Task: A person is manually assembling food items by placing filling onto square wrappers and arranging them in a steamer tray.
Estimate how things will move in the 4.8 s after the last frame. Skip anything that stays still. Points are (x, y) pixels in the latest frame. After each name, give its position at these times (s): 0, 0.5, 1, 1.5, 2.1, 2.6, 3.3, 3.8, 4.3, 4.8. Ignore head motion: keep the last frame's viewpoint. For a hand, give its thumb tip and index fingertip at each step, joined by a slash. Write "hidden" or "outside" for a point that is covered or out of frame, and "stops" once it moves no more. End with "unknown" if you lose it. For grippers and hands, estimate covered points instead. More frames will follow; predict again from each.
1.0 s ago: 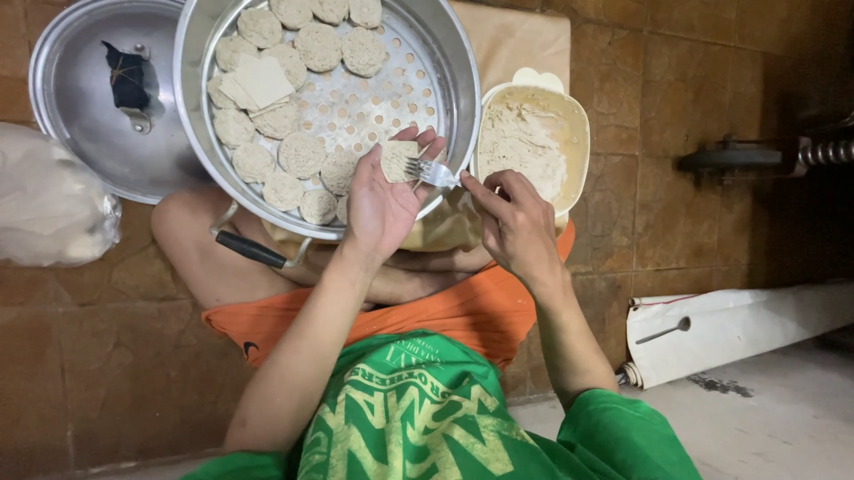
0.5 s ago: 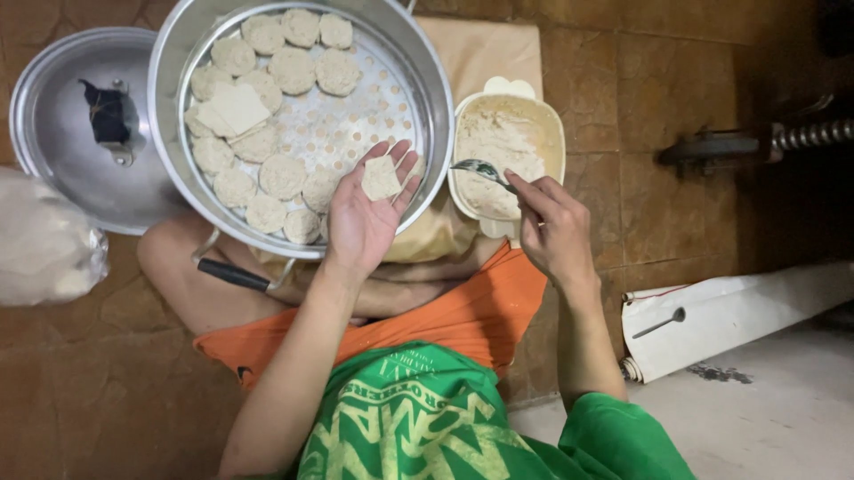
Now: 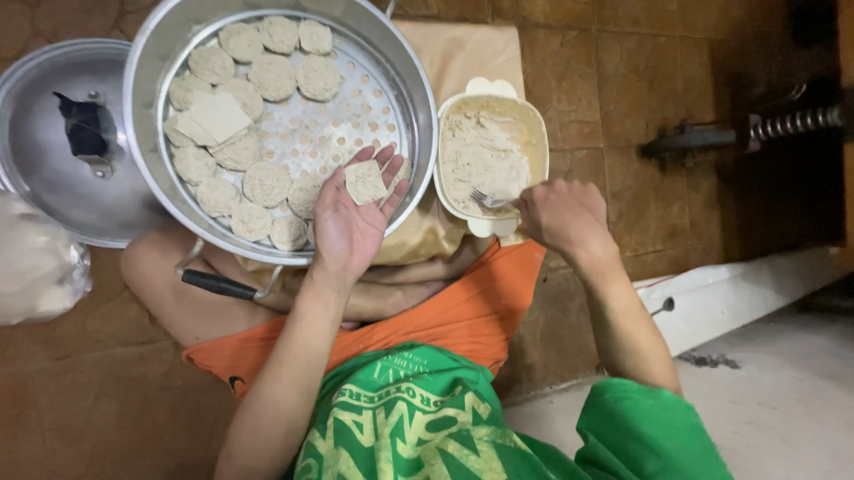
metal fork: (496, 201) (502, 192) (485, 180) (511, 166) (498, 135) stops
right hand: (522, 204)/(529, 216) (521, 183)/(525, 198) (507, 179)/(517, 186) (531, 167)/(543, 177) (522, 147)/(527, 154) (515, 145)/(524, 157) (518, 148)/(525, 152) (530, 150)/(530, 159) (522, 127)/(542, 148) (514, 144)/(527, 152)

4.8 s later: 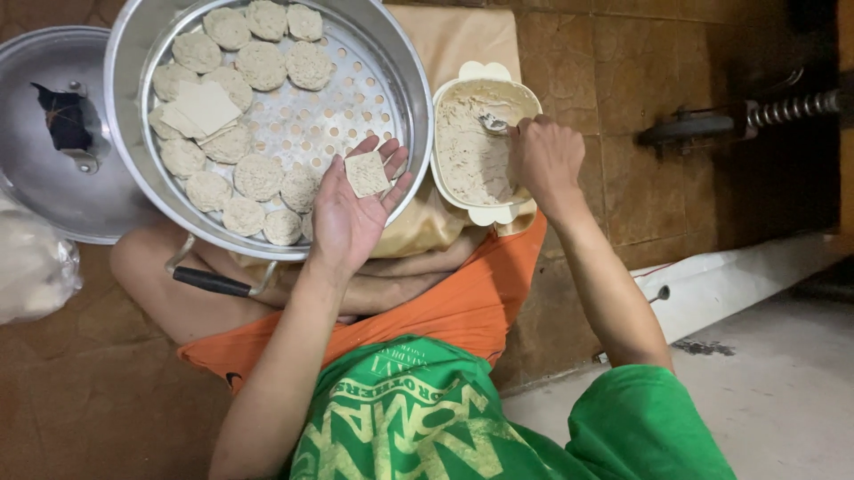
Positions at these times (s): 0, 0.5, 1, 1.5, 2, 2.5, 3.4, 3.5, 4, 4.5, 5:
metal fork: (498, 125) (493, 128) (403, 179) (410, 178) (403, 178) (401, 177) (405, 182) (403, 181) (410, 183) (414, 174) (402, 176)
left hand: (339, 157)/(374, 139) (336, 156)/(372, 136) (344, 158)/(381, 140) (359, 166)/(378, 140) (360, 165)/(382, 139) (356, 165)/(380, 141) (360, 167)/(386, 145) (358, 167)/(381, 145) stops
right hand: (511, 133)/(524, 141) (511, 141)/(510, 138) (445, 192)/(421, 182) (438, 186)/(422, 175) (449, 185)/(426, 181) (442, 187)/(424, 182) (450, 190)/(427, 183) (447, 192)/(424, 184) (460, 193)/(430, 181) (452, 187)/(435, 178) (451, 194)/(421, 173)

